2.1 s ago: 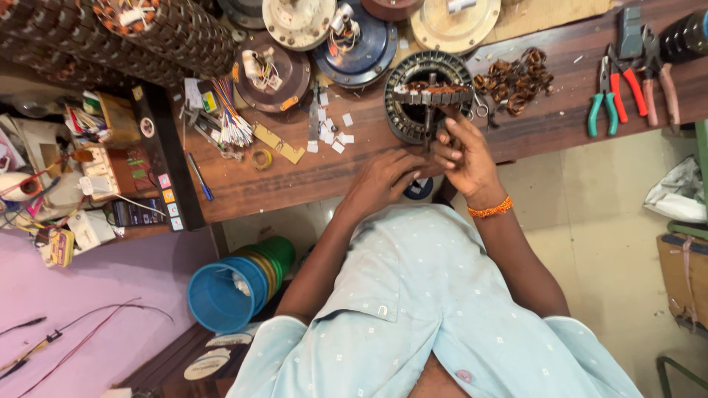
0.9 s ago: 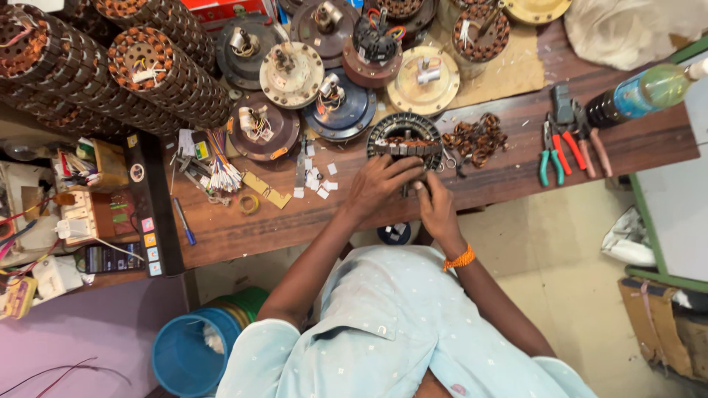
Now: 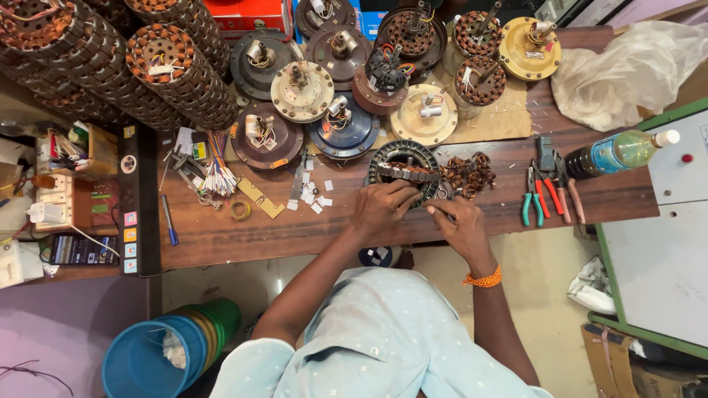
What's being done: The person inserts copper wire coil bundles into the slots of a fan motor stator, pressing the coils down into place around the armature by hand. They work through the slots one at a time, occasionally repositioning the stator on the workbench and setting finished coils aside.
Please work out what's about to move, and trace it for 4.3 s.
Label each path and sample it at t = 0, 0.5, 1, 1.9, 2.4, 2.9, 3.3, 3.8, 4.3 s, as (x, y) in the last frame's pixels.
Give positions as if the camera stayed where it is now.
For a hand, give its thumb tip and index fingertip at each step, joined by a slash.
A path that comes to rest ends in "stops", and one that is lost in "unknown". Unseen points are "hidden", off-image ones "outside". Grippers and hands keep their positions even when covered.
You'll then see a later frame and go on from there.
left hand: (417, 197)/(415, 193) (408, 199)/(407, 196) (409, 200)/(406, 197) (406, 198)/(407, 194) (405, 196)/(407, 192) (407, 199)/(407, 196) (410, 201)/(407, 197) (411, 193)/(406, 190) (419, 191)/(433, 152)
right hand: (429, 209)/(428, 202) (427, 204)/(422, 202) (430, 198)/(423, 194) (419, 200)/(422, 197) (421, 200)/(422, 195) (423, 206)/(423, 198) (431, 184)/(432, 178) (428, 150)/(430, 146) (457, 169)/(455, 166)

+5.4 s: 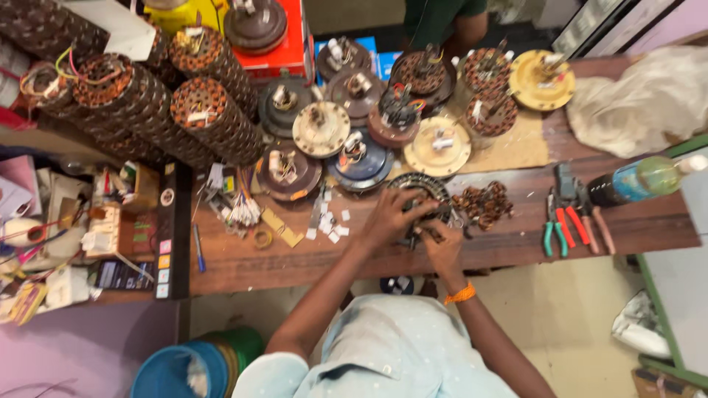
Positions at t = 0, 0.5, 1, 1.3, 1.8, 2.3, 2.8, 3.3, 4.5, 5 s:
copper-wound fan stator with shaft: (421, 207) (414, 206) (422, 209) (418, 208) (417, 205) (409, 204) (406, 206) (405, 208) (412, 212) (412, 211)
left hand: (417, 222)/(433, 205) (414, 230)/(423, 219) (415, 235)/(415, 227) (420, 227)/(415, 225) (419, 219)/(413, 221) (418, 214)/(420, 189) (405, 218)/(415, 174) (405, 223)/(421, 201) (412, 225)/(419, 187) (413, 224)/(416, 200)
right hand: (421, 230)/(421, 226) (425, 235)/(427, 231) (448, 235)/(446, 228) (431, 199)/(434, 195) (425, 191)/(426, 188) (432, 186)/(435, 185) (422, 206)/(427, 206) (422, 217)/(425, 216) (433, 224)/(434, 224) (427, 226)/(427, 221)

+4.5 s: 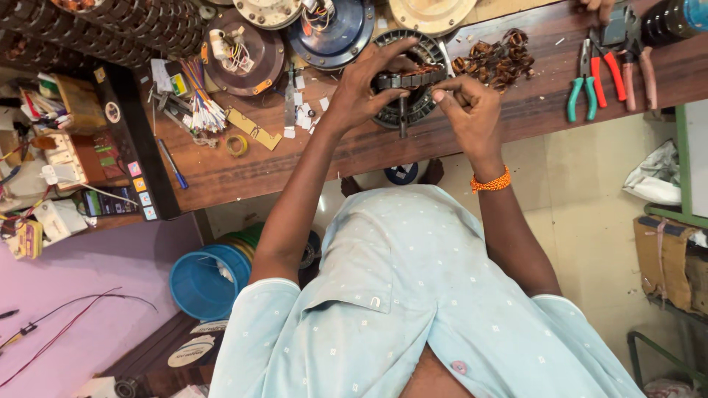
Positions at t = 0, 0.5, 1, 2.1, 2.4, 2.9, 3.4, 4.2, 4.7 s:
left hand: (408, 99)/(414, 43) (409, 97)/(412, 63) (402, 92)/(413, 60) (420, 96)/(416, 96) (419, 93)/(416, 100) (429, 93)/(426, 36) (414, 99)/(435, 64) (413, 121)/(419, 105) (418, 91)/(410, 93)
right hand: (435, 94)/(437, 93) (427, 98)/(427, 91) (416, 96)/(411, 92) (435, 82)/(437, 76) (423, 58)/(426, 53) (443, 51)/(445, 51) (434, 89)/(439, 85) (416, 131)/(419, 128) (430, 54)/(435, 50)

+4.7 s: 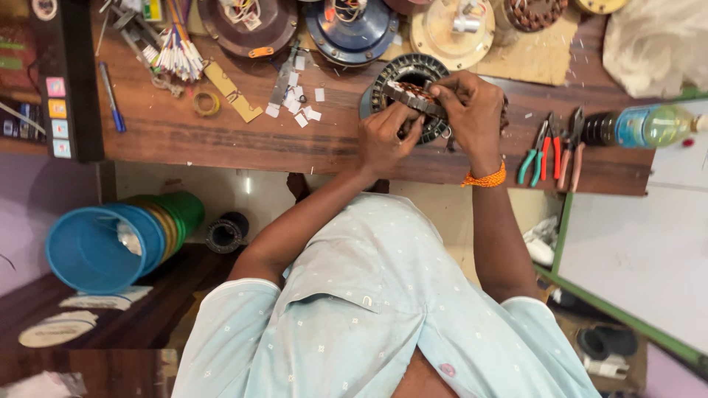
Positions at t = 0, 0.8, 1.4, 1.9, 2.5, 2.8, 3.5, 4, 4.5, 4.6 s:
copper-wound fan stator with shaft: (418, 99) (420, 109) (424, 112) (422, 101) (421, 100) (426, 103) (421, 109) stops
left hand: (421, 119)/(415, 118) (417, 121)/(444, 67) (409, 142)/(427, 132) (426, 126)/(422, 122) (421, 118)/(414, 118) (422, 118)/(446, 73) (425, 120)/(433, 69) (421, 122)/(445, 96) (415, 140)/(432, 134) (418, 139)/(432, 132)
right hand: (438, 89)/(443, 88) (440, 125)/(445, 124) (409, 142)/(410, 146) (448, 105)/(453, 105) (439, 83)/(441, 83) (451, 90)/(453, 90) (439, 130)/(445, 130) (421, 146)/(420, 143) (409, 161)/(417, 157) (423, 159)/(430, 155)

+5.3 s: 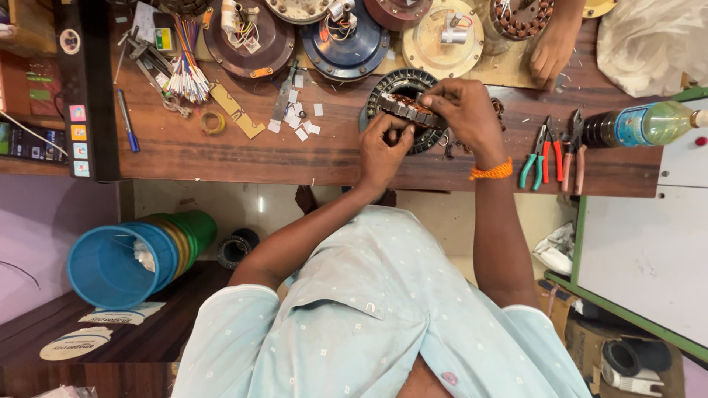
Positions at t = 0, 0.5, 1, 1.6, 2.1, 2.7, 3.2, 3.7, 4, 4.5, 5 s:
copper-wound fan stator with shaft: (410, 109) (398, 106) (394, 101) (396, 104) (398, 106) (401, 102) (408, 111) (403, 108) (403, 102) stops
left hand: (411, 128)/(404, 131) (378, 149)/(374, 149) (371, 132)/(366, 129) (392, 135)/(407, 110) (392, 125)/(413, 104) (405, 117)/(412, 88) (411, 128)/(419, 98) (403, 122)/(411, 100) (401, 117)/(413, 83) (386, 112)/(408, 100) (385, 125)/(397, 116)
right hand: (424, 100)/(426, 99) (414, 93)/(422, 92) (408, 87)/(416, 88) (412, 82)/(422, 86) (413, 81)/(423, 87) (419, 94)/(425, 96) (425, 125)/(432, 129) (407, 130)/(407, 128) (402, 126)/(402, 123) (394, 129)/(395, 125) (395, 143)/(398, 134)

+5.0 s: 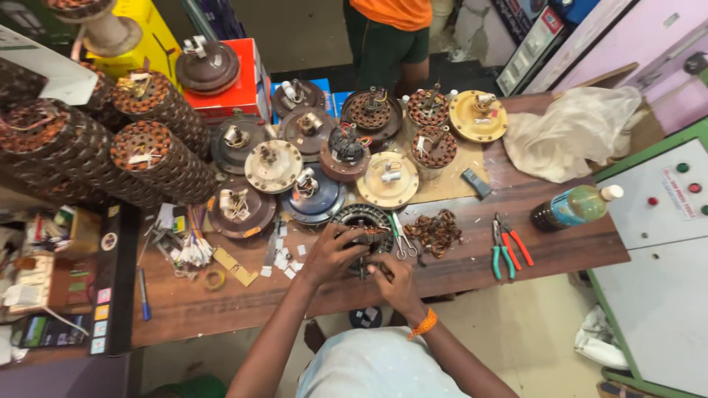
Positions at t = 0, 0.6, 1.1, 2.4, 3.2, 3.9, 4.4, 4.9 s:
left hand: (358, 256)/(365, 247) (367, 256)/(364, 254) (377, 260)/(374, 263) (380, 256)/(390, 229) (379, 267)/(383, 254) (373, 250)/(367, 251) (378, 251)/(376, 208) (378, 253)/(388, 227)
right hand: (371, 268)/(373, 260) (382, 269)/(386, 263) (391, 245)/(393, 240) (393, 253)/(396, 249) (386, 266)/(387, 262) (379, 223)/(379, 223) (399, 230)/(401, 228) (383, 260)/(387, 257)

